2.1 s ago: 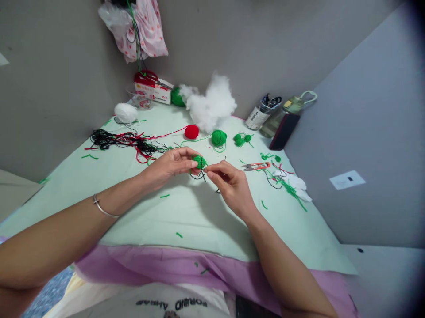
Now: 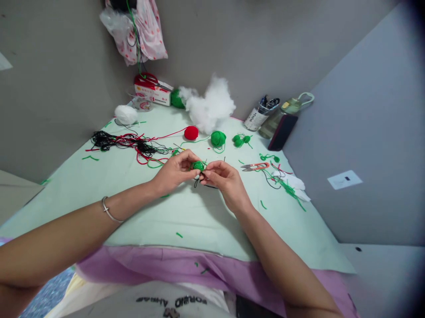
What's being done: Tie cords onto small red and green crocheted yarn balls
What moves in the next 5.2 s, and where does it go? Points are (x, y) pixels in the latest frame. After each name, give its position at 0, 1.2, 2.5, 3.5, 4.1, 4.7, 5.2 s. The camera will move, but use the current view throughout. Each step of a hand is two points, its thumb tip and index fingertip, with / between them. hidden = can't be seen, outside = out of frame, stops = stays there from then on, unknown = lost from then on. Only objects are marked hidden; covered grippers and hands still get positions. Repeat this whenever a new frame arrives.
small green crocheted ball: (198, 166) (199, 169) (199, 167) (200, 163) (200, 164) (200, 169) (202, 175)
black yarn cord on a needle: (198, 181) (233, 188) (208, 181) (201, 178) (200, 178) (206, 183) (216, 182)
left hand: (202, 173)/(198, 165) (199, 172)/(203, 166) (201, 171)/(203, 163) (201, 169)/(198, 159) (202, 170)/(197, 162) (201, 174)/(202, 166) (203, 180)/(206, 174)
right hand: (204, 172)/(206, 170) (287, 140)/(278, 143) (213, 174)/(209, 176) (204, 171)/(204, 175) (202, 170)/(205, 176) (206, 166)/(207, 169) (246, 145)/(246, 151)

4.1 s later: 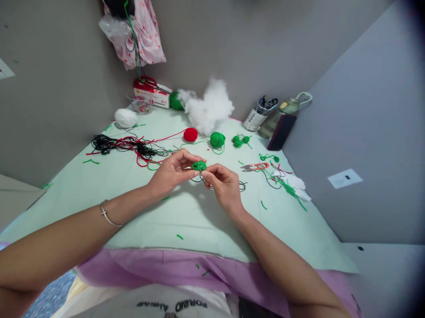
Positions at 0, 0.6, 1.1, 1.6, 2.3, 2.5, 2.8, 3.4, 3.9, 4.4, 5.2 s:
small green crocheted ball: (199, 166) (199, 171) (201, 177) (193, 182) (196, 176) (196, 175) (196, 169) (194, 161) (196, 161) (199, 165) (200, 166)
black yarn cord on a needle: (200, 180) (206, 184) (216, 183) (219, 181) (223, 177) (222, 177) (221, 177) (200, 178) stops
left hand: (201, 172)/(196, 163) (201, 176)/(202, 168) (202, 182)/(206, 175) (193, 182)/(200, 182) (197, 174)/(199, 173) (197, 173)/(203, 172) (199, 170)/(201, 166) (195, 160)/(199, 155) (195, 158)/(200, 158) (198, 161)/(202, 160) (199, 164)/(204, 163)
right hand: (202, 172)/(204, 177) (205, 168)/(207, 171) (245, 146)/(245, 152) unknown

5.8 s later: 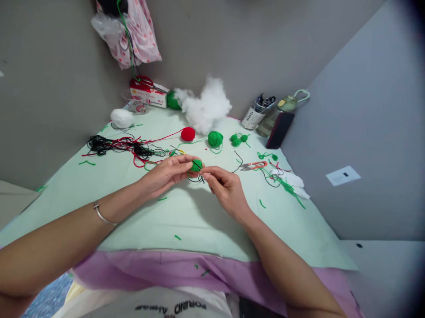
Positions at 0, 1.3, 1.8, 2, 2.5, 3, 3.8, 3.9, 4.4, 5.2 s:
small green crocheted ball: (197, 165) (197, 169) (197, 168) (197, 169) (186, 165) (189, 164) (192, 165) (192, 165) (194, 167) (191, 162)
black yarn cord on a needle: (198, 178) (206, 184) (199, 184) (197, 183) (203, 185) (210, 188) (199, 184) (199, 184) (198, 184) (196, 183)
left hand: (195, 164)/(201, 162) (195, 167)/(200, 165) (198, 168)/(198, 165) (200, 172)/(198, 168) (192, 169)/(190, 164) (189, 164)/(192, 160) (192, 167)/(196, 162) (192, 167)/(196, 162) (193, 168)/(197, 162) (194, 163)/(194, 159)

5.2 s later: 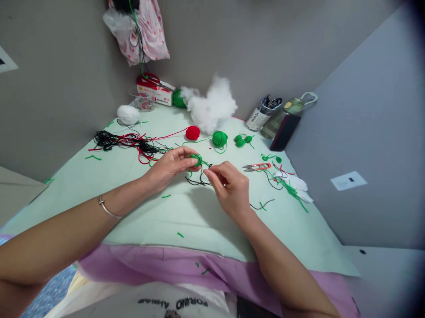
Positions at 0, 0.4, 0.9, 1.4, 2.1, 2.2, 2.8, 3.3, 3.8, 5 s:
small green crocheted ball: (197, 161) (193, 159) (194, 162) (200, 165) (198, 172) (196, 171) (198, 168) (198, 170) (200, 170) (204, 172)
black yarn cord on a needle: (201, 182) (193, 179) (196, 181) (204, 189) (213, 187) (213, 186) (220, 184) (209, 183) stops
left hand: (199, 161)/(199, 158) (197, 159)/(196, 154) (199, 166)/(196, 160) (201, 169)/(202, 162) (202, 179)/(201, 171) (200, 178)/(200, 171) (198, 175)/(201, 165) (199, 177)/(203, 166) (201, 177)/(204, 167) (205, 175)/(205, 168)
right hand: (206, 170)/(207, 175) (196, 173)/(197, 176) (204, 178)/(195, 180) (203, 173)/(205, 177) (257, 140)/(249, 147) unknown

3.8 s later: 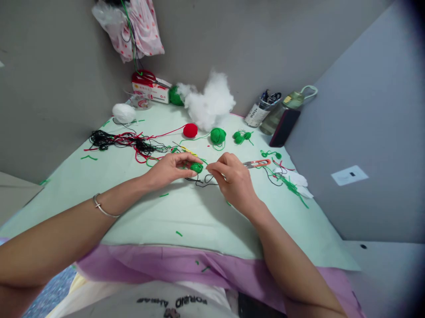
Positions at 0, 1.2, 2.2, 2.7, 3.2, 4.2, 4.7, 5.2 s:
small green crocheted ball: (197, 168) (201, 170) (195, 169) (185, 157) (192, 156) (197, 165) stops
black yarn cord on a needle: (207, 181) (206, 182) (239, 177) hidden hidden (206, 183) (206, 184) (203, 185)
left hand: (198, 175)/(202, 165) (202, 173)/(203, 166) (203, 177)/(200, 169) (189, 164)/(188, 158) (193, 161)/(195, 153) (199, 173)/(201, 162) (201, 175)/(201, 164) (202, 174)/(203, 165)
right hand: (214, 168)/(207, 172) (206, 171)/(210, 173) (203, 172)/(198, 177) unknown

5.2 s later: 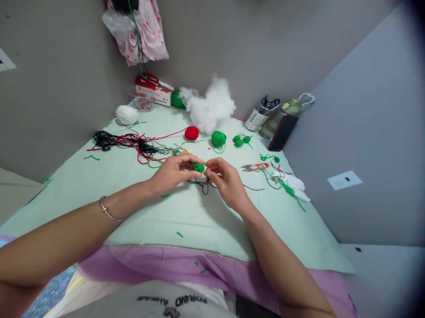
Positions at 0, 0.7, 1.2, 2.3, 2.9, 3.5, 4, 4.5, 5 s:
small green crocheted ball: (199, 168) (200, 182) (195, 182) (202, 179) (199, 175) stops
black yarn cord on a needle: (205, 187) (217, 183) (270, 160) (217, 175) (222, 177) (223, 172) (221, 174) stops
orange thread snips: (256, 167) (256, 167) (256, 167) (256, 167) (248, 167) (253, 156) (255, 169) (251, 163) (253, 170)
left hand: (204, 176)/(205, 167) (205, 188)/(205, 182) (200, 181)/(201, 191) (207, 172)/(210, 181) (201, 169)/(208, 168) (202, 179)/(209, 165) stops
right hand: (206, 172)/(207, 169) (235, 153)/(231, 157) (360, 116)/(358, 133) (220, 155)/(228, 165) (256, 166)/(245, 159) (257, 150)/(252, 150) (251, 172)/(255, 172) (253, 170)/(251, 164) (261, 173)/(254, 167)

